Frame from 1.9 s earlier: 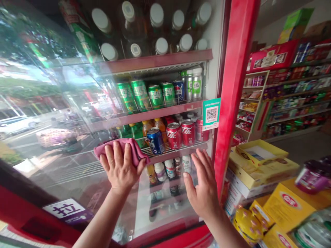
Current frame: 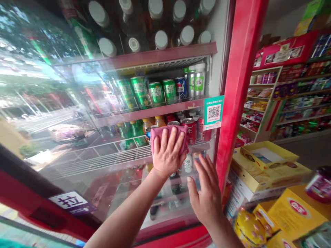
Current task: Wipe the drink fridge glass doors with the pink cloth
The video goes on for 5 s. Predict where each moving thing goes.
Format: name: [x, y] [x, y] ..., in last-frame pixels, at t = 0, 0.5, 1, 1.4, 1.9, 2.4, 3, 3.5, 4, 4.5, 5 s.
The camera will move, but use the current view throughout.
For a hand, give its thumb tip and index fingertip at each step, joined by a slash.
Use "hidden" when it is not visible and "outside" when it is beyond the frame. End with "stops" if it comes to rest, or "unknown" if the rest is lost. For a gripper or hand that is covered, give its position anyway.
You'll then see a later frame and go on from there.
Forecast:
pink cloth: [169, 138] [106, 149] [127, 148] [83, 154] [30, 175] [77, 167] [32, 182] [86, 167] [75, 177] [127, 160] [90, 162]
left hand: [184, 151]/[180, 133] [133, 159]/[115, 145] [146, 159]/[136, 142] [114, 162]/[92, 148] [68, 179]/[41, 168] [104, 175]/[83, 162] [72, 183]/[39, 176] [115, 172]/[91, 161] [106, 178]/[82, 170] [146, 167]/[131, 153] [123, 167]/[97, 157]
right hand: [191, 176]/[195, 159] [157, 166]/[156, 148] [147, 169]/[146, 151] [129, 169]/[126, 151] [131, 175]/[129, 158] [114, 183]/[111, 165] [115, 188]/[114, 171] [126, 183]/[125, 166] [141, 178]/[142, 161] [140, 177]/[140, 160] [154, 175]/[154, 158]

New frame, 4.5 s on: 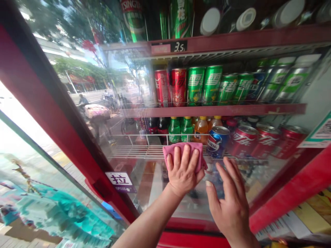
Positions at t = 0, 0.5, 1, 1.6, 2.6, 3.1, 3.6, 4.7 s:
pink cloth: [184, 155] [156, 150] [214, 145] [264, 143] [276, 163] outside outside outside
left hand: [201, 168]/[195, 151] [178, 161]/[165, 147] [231, 161]/[232, 144] [280, 162]/[295, 142] [290, 184]/[319, 176] outside outside [262, 128]/[259, 96]
right hand: [209, 181]/[218, 163] [230, 185]/[240, 167] [283, 198]/[301, 179] outside outside [324, 217]/outside [320, 215]/outside [264, 88]/[327, 41]

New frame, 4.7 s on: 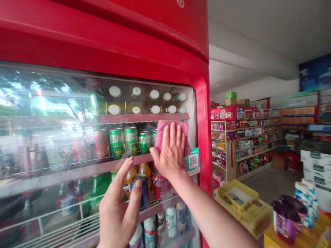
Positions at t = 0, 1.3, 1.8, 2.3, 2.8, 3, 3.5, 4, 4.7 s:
pink cloth: [172, 137] [182, 122] [94, 136] [91, 140] [19, 130] outside outside outside outside
right hand: [151, 148]/[165, 127] [169, 126]/[186, 113] [79, 155]/[85, 126] [71, 145]/[96, 121] outside/[11, 111] outside outside outside outside

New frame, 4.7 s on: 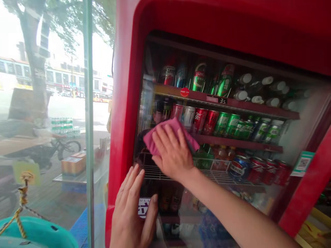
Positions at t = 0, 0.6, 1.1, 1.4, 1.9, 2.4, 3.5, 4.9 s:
pink cloth: [169, 138] [232, 136] [217, 152] [269, 159] [252, 169] [270, 170] [257, 176] [148, 170]
left hand: [151, 196]/[144, 173] [168, 190]/[161, 167] [197, 180]/[191, 157] [211, 179]/[207, 156] [231, 183]/[235, 162] [229, 185]/[232, 165] [190, 197]/[189, 176] [133, 223]/[128, 198]
right hand: [152, 154]/[153, 133] [218, 140]/[238, 126] [205, 163]/[210, 146] [255, 161]/[273, 150] [242, 176]/[247, 161] [254, 177]/[273, 167] [244, 181]/[266, 173] [132, 182]/[136, 163]

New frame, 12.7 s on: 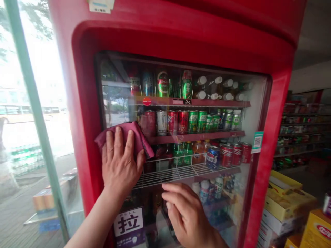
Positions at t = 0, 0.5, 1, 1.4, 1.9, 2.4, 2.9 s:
pink cloth: [123, 142] [170, 132] [178, 125] [201, 130] [227, 123] [223, 128] [251, 126]
left hand: [143, 151]/[131, 131] [184, 145]/[179, 124] [188, 139]/[185, 118] [207, 145]/[212, 124] [234, 138]/[239, 118] [226, 141]/[228, 122] [263, 139]/[264, 122]
right hand: [173, 200]/[163, 196] [206, 202]/[197, 195] [229, 177]/[230, 159] [232, 167]/[235, 150] [255, 170]/[256, 155] [264, 175]/[262, 162] [278, 174]/[273, 163]

